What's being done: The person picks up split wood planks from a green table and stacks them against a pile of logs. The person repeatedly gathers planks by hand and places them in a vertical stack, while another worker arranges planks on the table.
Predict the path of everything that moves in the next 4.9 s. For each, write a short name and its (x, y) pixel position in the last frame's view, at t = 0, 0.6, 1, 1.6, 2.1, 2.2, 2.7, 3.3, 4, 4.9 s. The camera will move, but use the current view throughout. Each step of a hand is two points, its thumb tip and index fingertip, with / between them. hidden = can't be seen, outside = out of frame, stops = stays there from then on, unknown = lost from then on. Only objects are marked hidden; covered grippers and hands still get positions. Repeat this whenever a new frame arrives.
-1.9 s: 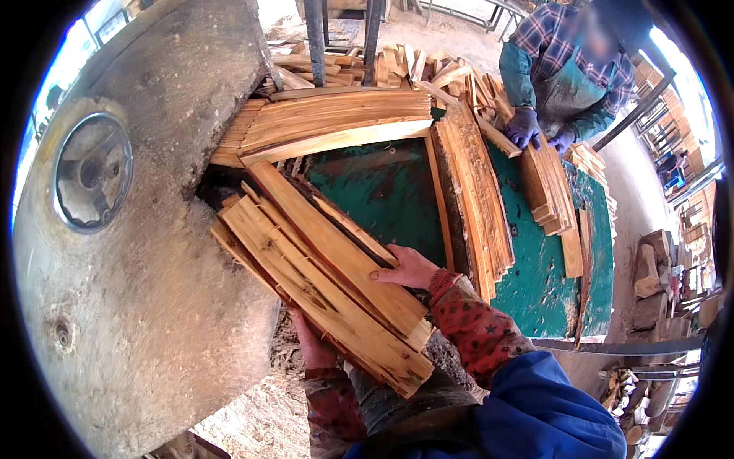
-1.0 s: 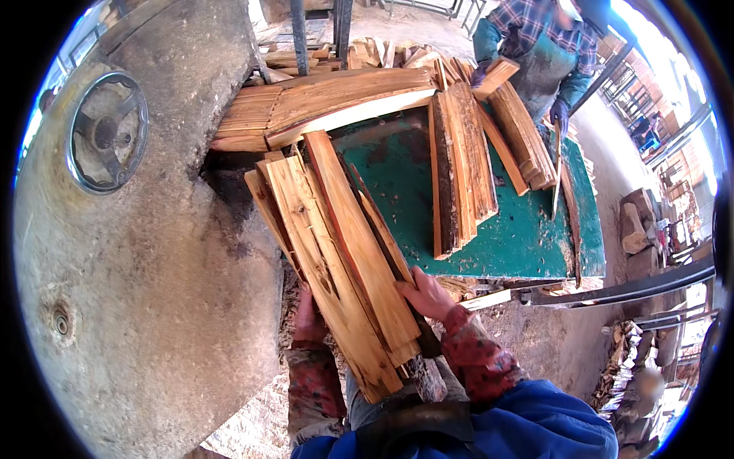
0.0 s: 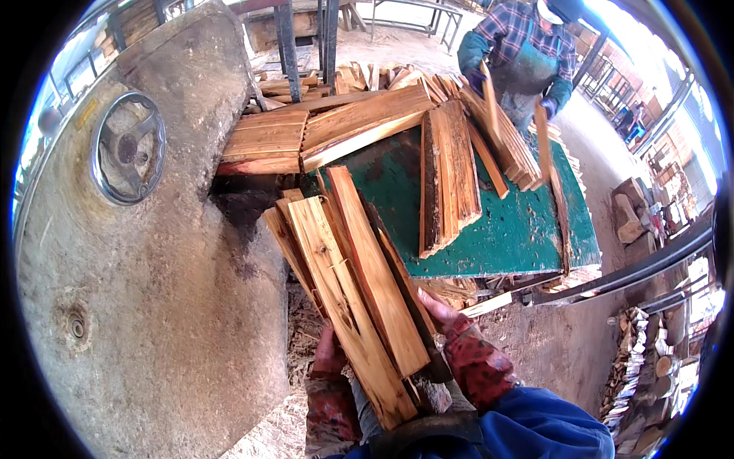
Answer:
bundle of split wood planks: (350, 287) (344, 310) (379, 303) (565, 311) (583, 340) (589, 345) (602, 375) (618, 383) (620, 403) (618, 396)
left hand: (326, 318)/(341, 310) (326, 340)/(347, 329) (361, 352)/(379, 336) (557, 338)/(551, 342) (592, 338)/(584, 351) (599, 343)/(591, 355) (618, 366)/(609, 374) (636, 370)/(628, 378) (637, 398)/(628, 404) (639, 387)/(629, 392)
right hand: (420, 291)/(402, 288) (398, 344)/(404, 311) (452, 373)/(462, 325) (582, 397)/(593, 372) (595, 396)/(602, 394) (600, 399)/(604, 398) (614, 415)/(617, 416) (634, 406)/(633, 412) (630, 415)/(627, 425) (629, 403)/(620, 412)

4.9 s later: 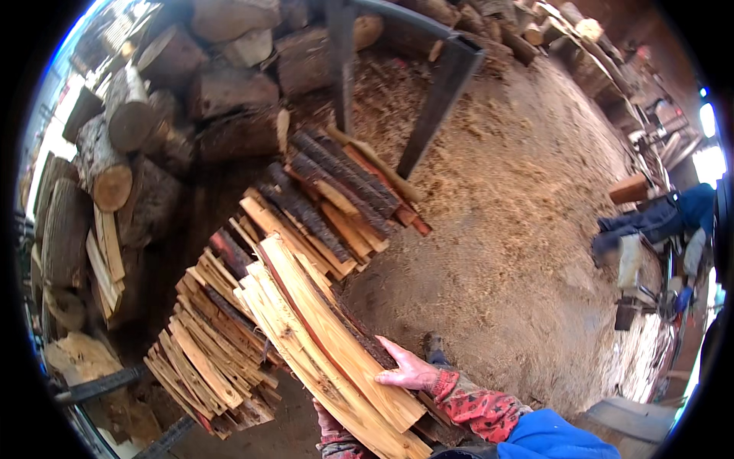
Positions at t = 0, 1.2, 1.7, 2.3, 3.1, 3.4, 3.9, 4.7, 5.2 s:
bundle of split wood planks: (330, 344) (304, 243) (311, 243) (309, 237) (303, 227) (303, 227) hidden hidden hidden
left hand: (313, 400)/(327, 372) (335, 274)/(320, 271) (349, 341)/(341, 341) (344, 360)/(337, 359) (363, 378)/(358, 378) (404, 360)/(397, 361) (486, 374)/(478, 368) (524, 378)/(518, 370) (566, 426)/(564, 423)
right hand: (375, 378)/(377, 336) (345, 266)/(340, 238) (353, 302)/(359, 302) (347, 310)/(362, 302) (443, 396)/(445, 394) (447, 423)/(440, 424) (446, 438)/(438, 436) (491, 455)/(481, 454) outside

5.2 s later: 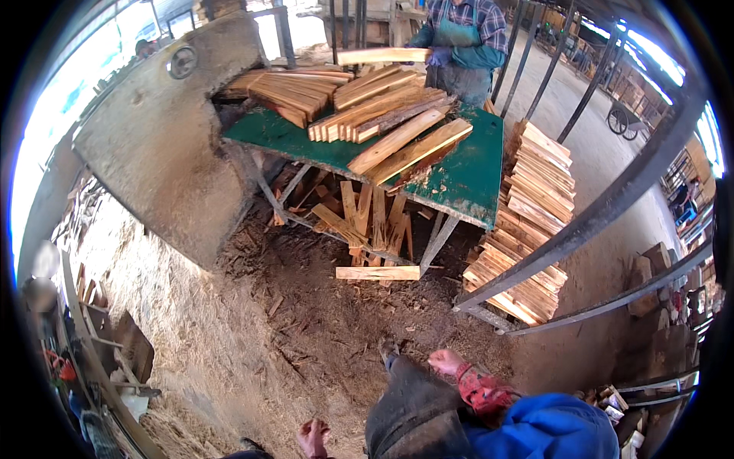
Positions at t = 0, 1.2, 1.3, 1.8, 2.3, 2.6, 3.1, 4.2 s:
dark bark-backed wood slab: (397, 140) (397, 140) (398, 139) (412, 160) (436, 162) (440, 184) (447, 192) (445, 165)
narrow bark-edged wood strip: hidden hidden hidden (436, 128) (436, 128) (436, 128) (447, 133) (441, 168)
tapered light wood plank: hidden hidden hidden (420, 151) (420, 151) (420, 151) (432, 151) (435, 181)
left hand: (316, 422)/(318, 422) (362, 191)/(354, 169) (368, 189)/(362, 165) (365, 203)/(364, 192) (389, 225)/(395, 209) (396, 188)/(396, 170) (428, 154)/(427, 135) (411, 195)/(415, 175)
right hand: (426, 360)/(432, 364) (398, 226)/(404, 226) (401, 218)/(407, 216) (408, 203)/(413, 204) (416, 198)/(419, 204) (433, 213)/(434, 212) (442, 232)/(444, 231) (427, 199)/(424, 206)

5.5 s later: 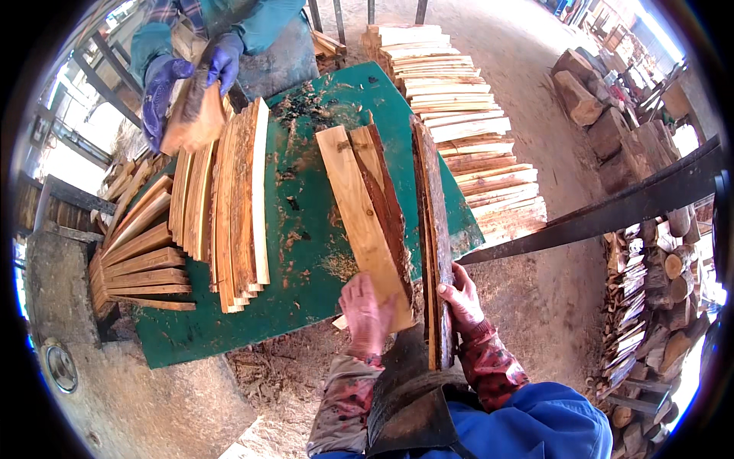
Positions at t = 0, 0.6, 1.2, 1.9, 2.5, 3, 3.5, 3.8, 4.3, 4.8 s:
dark bark-backed wood slab: (437, 241) (387, 210) (392, 248) (390, 273) (244, 418) (229, 405) (200, 377) (186, 372) (169, 362) (170, 355)
wide yellowish wood plank: (364, 227) (354, 222) (326, 260) (272, 352) outside (177, 455) (145, 415) (132, 404) (118, 392) (117, 380)
reddish bark-edged wood slab: (384, 201) (394, 205) (404, 209) (399, 229) (223, 394) (197, 389) (170, 364) (157, 356) (145, 346) hidden
long pale plank with bark underside: hidden hidden hidden hidden hidden (111, 303) (136, 333) (140, 326) (136, 331) (140, 349)
left hand: (390, 295)/(364, 271) (385, 276)/(369, 264) (395, 310)/(374, 297) (401, 363)/(386, 340) (252, 436)/(261, 405) (230, 419)/(231, 402) (193, 386)/(199, 374) (178, 378)/(186, 367) (165, 365)/(169, 358) (169, 352)/(176, 349)
right hand: (439, 286)/(442, 262) (396, 247)/(418, 214) (404, 296)/(407, 270) (403, 350)/(410, 308) (306, 448)/(274, 407) (218, 393)/(210, 375) (180, 322)/(159, 307) (189, 312)/(171, 300) (191, 330)/(181, 316) (197, 355)/(189, 340)

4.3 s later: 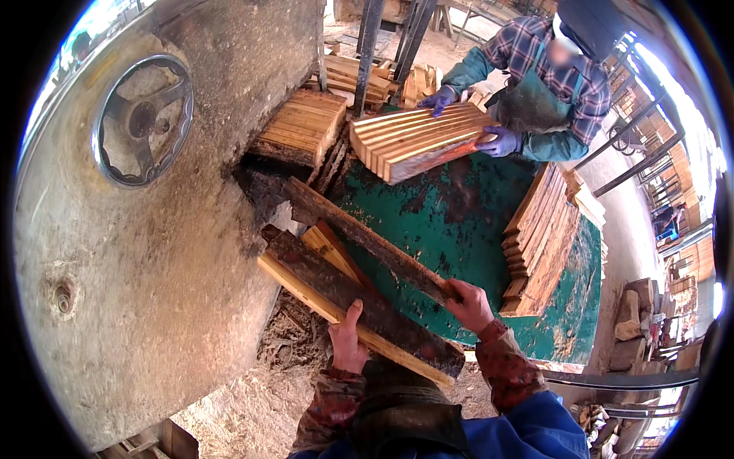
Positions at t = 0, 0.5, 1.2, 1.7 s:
dark bark-backed wood slab: (361, 304) (354, 292) stops
wide yellowish wood plank: (347, 321) (347, 306) stops
long pale plank with bark underside: (373, 243) (356, 265) (343, 259) (344, 260)
left hand: (358, 304)/(354, 296) (363, 291)/(358, 290) (367, 291)/(358, 286) (371, 294)/(358, 289)
right hand: (449, 302)/(448, 282) (434, 327)/(432, 308) (339, 218)/(337, 190) (346, 200)/(343, 165)

